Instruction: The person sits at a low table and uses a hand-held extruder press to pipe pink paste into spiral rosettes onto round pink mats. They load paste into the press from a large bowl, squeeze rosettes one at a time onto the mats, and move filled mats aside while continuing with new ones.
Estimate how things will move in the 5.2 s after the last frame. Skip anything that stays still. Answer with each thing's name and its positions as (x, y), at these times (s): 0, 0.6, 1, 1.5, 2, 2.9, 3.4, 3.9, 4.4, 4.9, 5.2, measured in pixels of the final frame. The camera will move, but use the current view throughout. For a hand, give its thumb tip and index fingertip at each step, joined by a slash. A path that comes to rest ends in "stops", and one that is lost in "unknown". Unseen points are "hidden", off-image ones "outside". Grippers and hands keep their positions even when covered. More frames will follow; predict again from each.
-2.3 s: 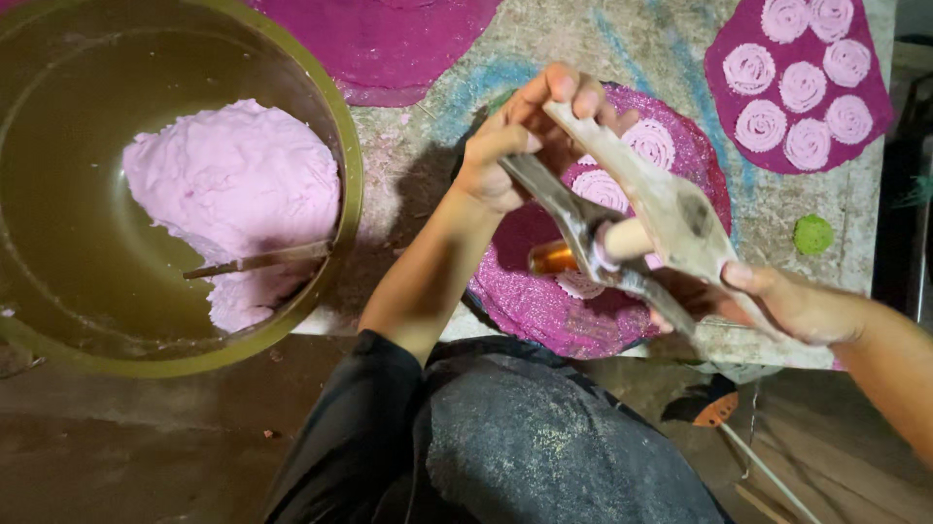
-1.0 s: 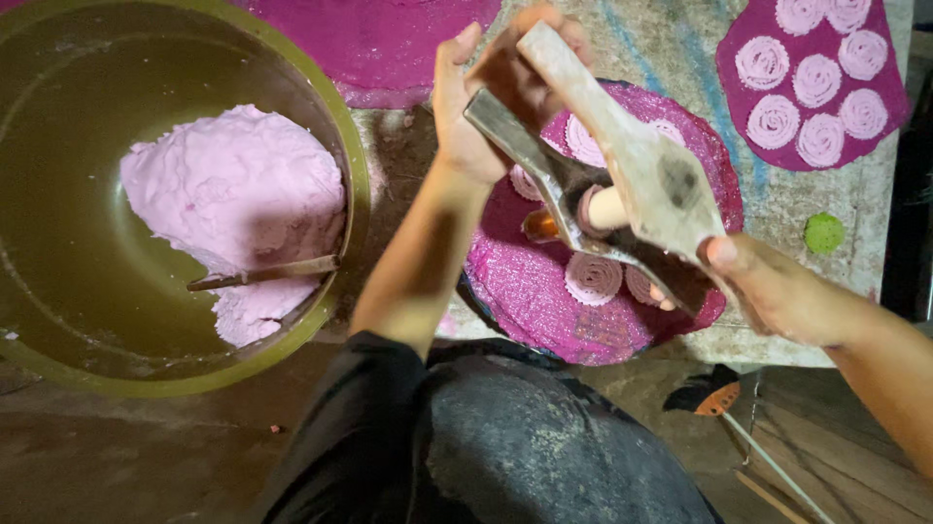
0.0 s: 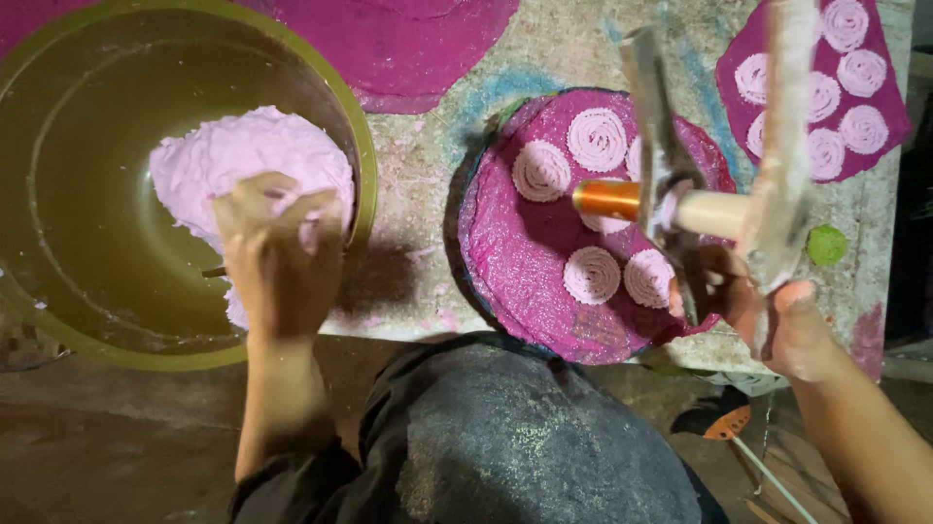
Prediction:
hand-held extruder press with copper nozzle: (697, 211) (609, 226) (595, 218) (603, 217) (601, 221) (603, 179) (576, 190) (577, 183) (666, 227) (671, 253) (612, 292)
left hand: (327, 211)/(333, 198) (500, 113)/(524, 111) (486, 99)/(504, 112) (481, 84)/(507, 99) (485, 92)/(509, 107) (490, 28)/(522, 49) (465, 101)/(497, 93) (494, 227)/(491, 210) (511, 261)/(513, 237) (536, 257)/(523, 201) (479, 162)/(544, 178)
right hand: (804, 290)/(688, 229) (691, 253)/(646, 280) (664, 249)/(642, 299) (673, 248)/(669, 298) (676, 252)/(656, 305) (665, 211)/(656, 263) (642, 227)/(617, 264) (640, 223)/(606, 253) (724, 302)/(641, 267) (737, 321)/(662, 290) (686, 303)/(650, 339)

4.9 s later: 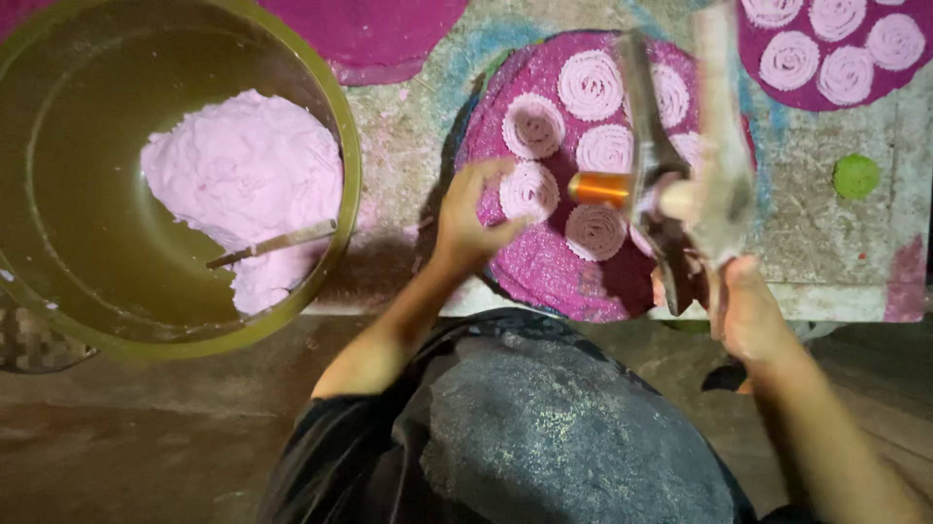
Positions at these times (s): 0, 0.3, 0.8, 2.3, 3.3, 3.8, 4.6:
hand-held extruder press with copper nozzle: (676, 196) (613, 248) (588, 243) (608, 233) (640, 257) (681, 225) (828, 261)
left hand: (533, 215)/(513, 158) (459, 118)/(528, 126) (426, 145)/(466, 164) (436, 124)/(486, 144) (528, 163)/(562, 172) (566, 245)/(569, 216) (530, 246)/(556, 231)
right hand: (751, 260)/(670, 238) (698, 249)/(662, 292) (645, 246)/(669, 287) (678, 229)/(709, 279) (722, 275)/(717, 314) (745, 256)/(702, 279) (857, 328)/(769, 286)

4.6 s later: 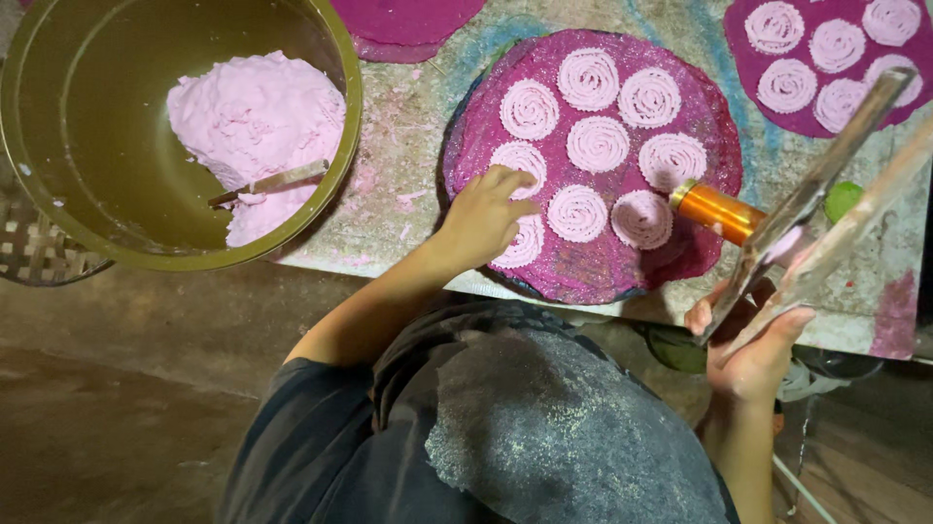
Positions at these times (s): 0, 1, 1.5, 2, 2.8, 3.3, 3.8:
hand-held extruder press with copper nozzle: (787, 242) (752, 269) (773, 268) stops
round pink mesh mat: (595, 166) (595, 166) (595, 166) (587, 171) (586, 173) (599, 169) (638, 171)
pink paste rosette: (519, 240) (519, 240) (519, 240) (519, 240) (519, 240) (525, 236) (560, 201)
left hand: (513, 220)/(539, 207) (523, 217)/(540, 210) (505, 197)/(527, 178) (478, 169)/(464, 143) (471, 177)/(472, 144) (495, 172)/(507, 112) (551, 127)/(574, 65)
right hand: (819, 321)/(741, 282) (727, 303)/(777, 313) (760, 294)/(812, 291) (718, 136)/(735, 125) (709, 125)/(722, 110) (720, 118)/(725, 115) (795, 138)/(800, 135)

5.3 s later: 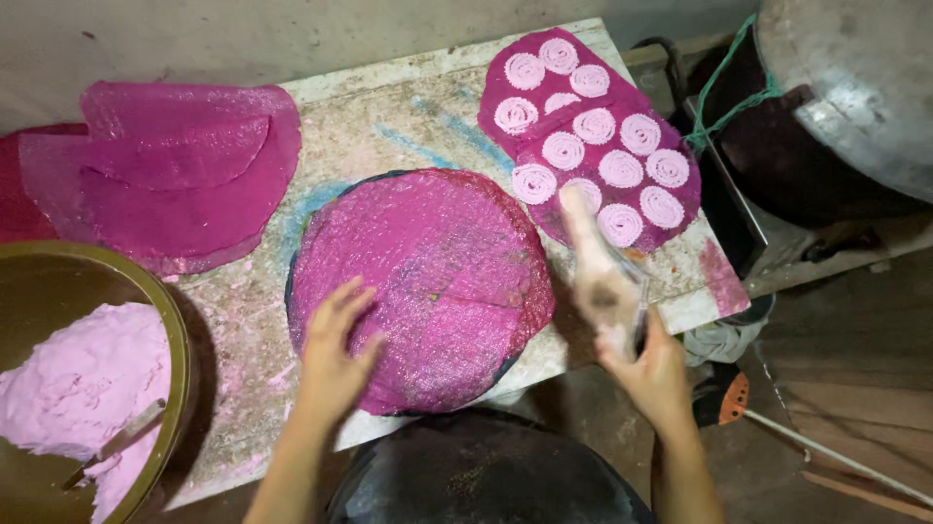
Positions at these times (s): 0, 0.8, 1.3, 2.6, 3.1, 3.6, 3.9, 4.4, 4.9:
hand-held extruder press with copper nozzle: (606, 294) (283, 468) (267, 488) (358, 304) outside (16, 521) outside outside outside
narrow flat spatula: (114, 444) (114, 444) (114, 444) (114, 444) (114, 444) (114, 444) (114, 444) (114, 444) (70, 472)
pink paste rosette: (534, 183) (523, 183) (494, 138) hidden hidden hidden hidden hidden hidden
left hand: (380, 340)/(368, 296) (319, 427)/(295, 393) (290, 463)/(263, 408) (354, 393)/(358, 315) outside outside/(126, 511) outside/(13, 513) outside outside
right hand: (592, 346)/(613, 310) (512, 176)/(526, 164) (480, 133)/(479, 115) (420, 341)/(447, 350) outside/(338, 505) (201, 405)/(180, 391) (11, 395)/outside (44, 439)/outside (134, 433)/(133, 414)

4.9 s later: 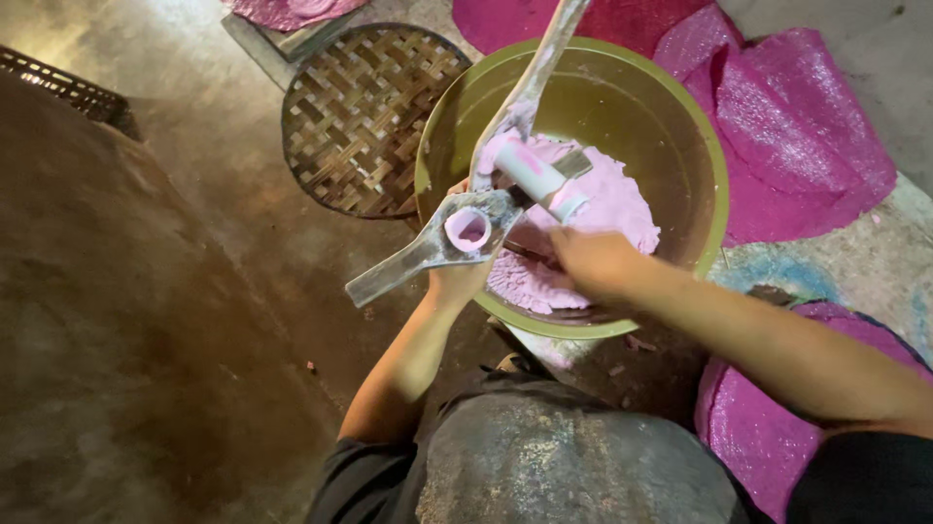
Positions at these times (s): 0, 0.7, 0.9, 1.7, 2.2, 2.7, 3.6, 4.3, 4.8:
hand-held extruder press with copper nozzle: (484, 201) (483, 194) (480, 188) (567, 249) (549, 167) (554, 190) (560, 224) (547, 157) (686, 250)
narrow flat spatula: (542, 259) (562, 284) (570, 294) (632, 299) (611, 288) (649, 266) (612, 267) (600, 239) (560, 236)
left hand: (510, 218)/(487, 185) (508, 213)/(478, 177) (500, 211)/(481, 185) (581, 262)/(578, 236) (554, 208)/(545, 156) (545, 205)/(540, 156) (565, 242)/(559, 193) (546, 178)/(529, 128) (619, 307)/(643, 297)
right hand: (549, 261)/(550, 244) (577, 274)/(581, 272) (583, 299)/(572, 287) (653, 308)/(644, 295) (632, 303)/(621, 262) (678, 279)/(663, 279) (663, 293)/(656, 276) (609, 253)/(604, 216) (815, 267)/(774, 163)

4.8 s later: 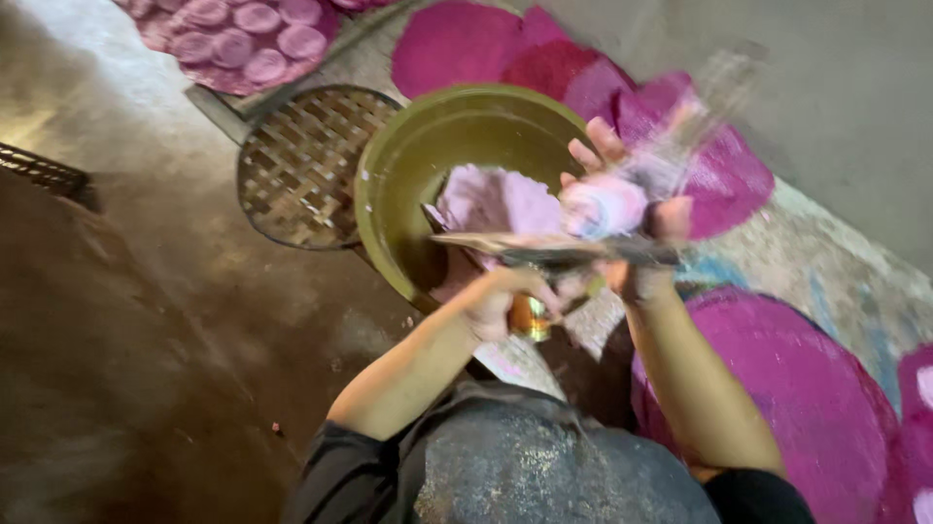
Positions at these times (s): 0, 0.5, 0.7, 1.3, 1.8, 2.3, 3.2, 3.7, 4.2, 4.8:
hand-held extruder press with copper nozzle: (583, 233) (726, 418) (783, 458) (930, 487) (819, 469) (816, 441) (845, 449) (835, 468) (800, 454) (829, 500)
narrow flat spatula: (492, 244) (466, 248) stops
left hand: (540, 293)/(562, 284) (678, 424)/(689, 389) (730, 459)/(749, 426) (849, 339)/outside (769, 333)/(797, 322) (750, 285)/(781, 302) (765, 283)/(803, 307) (767, 295)/(801, 317) (739, 281)/(768, 306) (743, 411)/(766, 415)
right hand: (668, 223)/(635, 155) (758, 521)/(861, 499) outside outside outside outside outside/(841, 519) outside outside outside

